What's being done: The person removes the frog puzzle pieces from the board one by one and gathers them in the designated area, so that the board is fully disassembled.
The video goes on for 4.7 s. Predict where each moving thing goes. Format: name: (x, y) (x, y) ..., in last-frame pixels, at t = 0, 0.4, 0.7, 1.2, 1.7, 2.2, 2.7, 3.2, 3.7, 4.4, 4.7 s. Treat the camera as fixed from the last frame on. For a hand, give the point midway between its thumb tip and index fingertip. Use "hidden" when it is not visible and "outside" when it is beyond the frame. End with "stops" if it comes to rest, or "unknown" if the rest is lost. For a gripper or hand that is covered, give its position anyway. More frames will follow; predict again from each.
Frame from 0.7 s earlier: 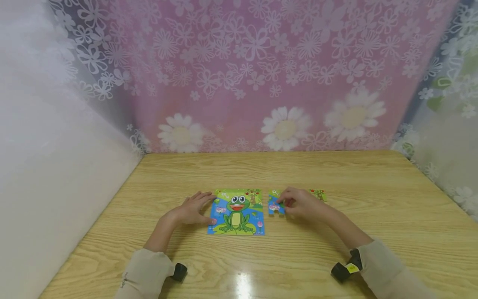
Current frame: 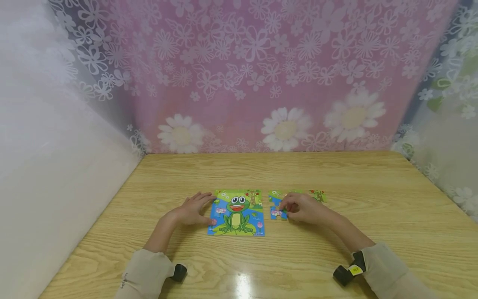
frog mouth puzzle piece: (238, 212) (238, 212) (238, 212) (238, 212) (238, 211) (238, 211) (237, 210) (238, 209) (246, 205) (277, 205) (289, 205)
right hand: (288, 213) (288, 213) (288, 213) (266, 207) (244, 209) (242, 211) (241, 210) (241, 209) (251, 205) (281, 203) (294, 203)

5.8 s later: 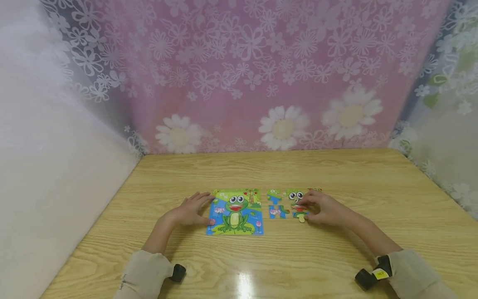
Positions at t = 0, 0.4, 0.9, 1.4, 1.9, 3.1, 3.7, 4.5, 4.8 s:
blue edge puzzle piece with green leaves: (254, 211) (254, 211) (254, 211) (254, 211) (253, 209) (253, 208) (271, 202) (311, 204) (319, 207)
right hand: (305, 211) (304, 212) (300, 208) (268, 205) (254, 208) (256, 205) (276, 201) (314, 203) (322, 206)

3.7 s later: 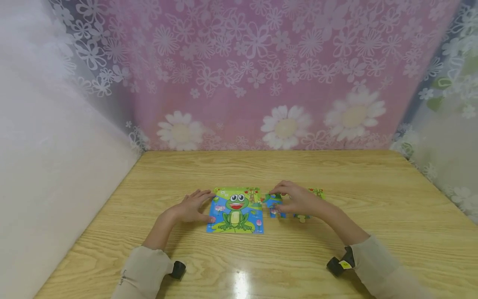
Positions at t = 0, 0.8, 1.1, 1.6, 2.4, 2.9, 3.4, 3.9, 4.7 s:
blue edge puzzle piece with green leaves: (273, 202) (312, 205) (320, 208) (321, 212) stops
right hand: (277, 200) (315, 203) (323, 207) (326, 212) (326, 214) (320, 208) (287, 204) (248, 205) (228, 218)

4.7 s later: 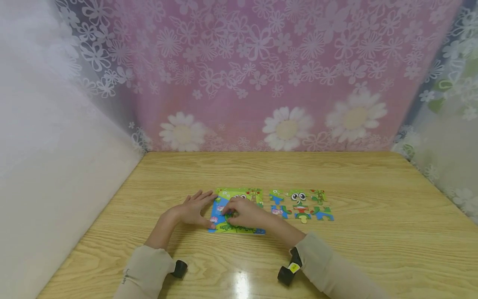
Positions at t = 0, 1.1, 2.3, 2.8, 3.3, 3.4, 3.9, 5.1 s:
corner puzzle piece with lotus and frog foot: (218, 224) (219, 221) (268, 220) (279, 228) stops
right hand: (230, 218) (230, 215) (276, 215) (287, 224) (288, 226) (288, 225) (288, 226) (245, 221)

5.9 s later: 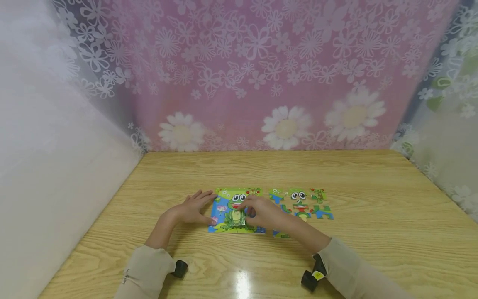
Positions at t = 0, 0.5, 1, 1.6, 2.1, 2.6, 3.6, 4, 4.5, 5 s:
frog belly and legs puzzle piece: (236, 219) (255, 215) (282, 217) (302, 224) (303, 229) (304, 230) stops
right hand: (247, 214) (265, 211) (291, 213) (313, 222) (314, 229) (316, 232) (296, 223) (267, 219) (259, 222) (258, 221)

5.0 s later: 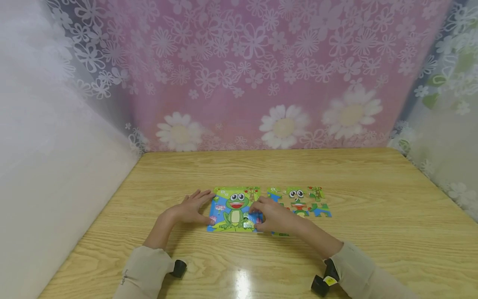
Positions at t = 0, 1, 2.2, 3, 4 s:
corner puzzle piece with pink bud: (252, 221) (256, 221) (315, 218) (330, 229) hidden
right hand: (256, 220) (255, 221) (316, 218) (336, 229) unknown

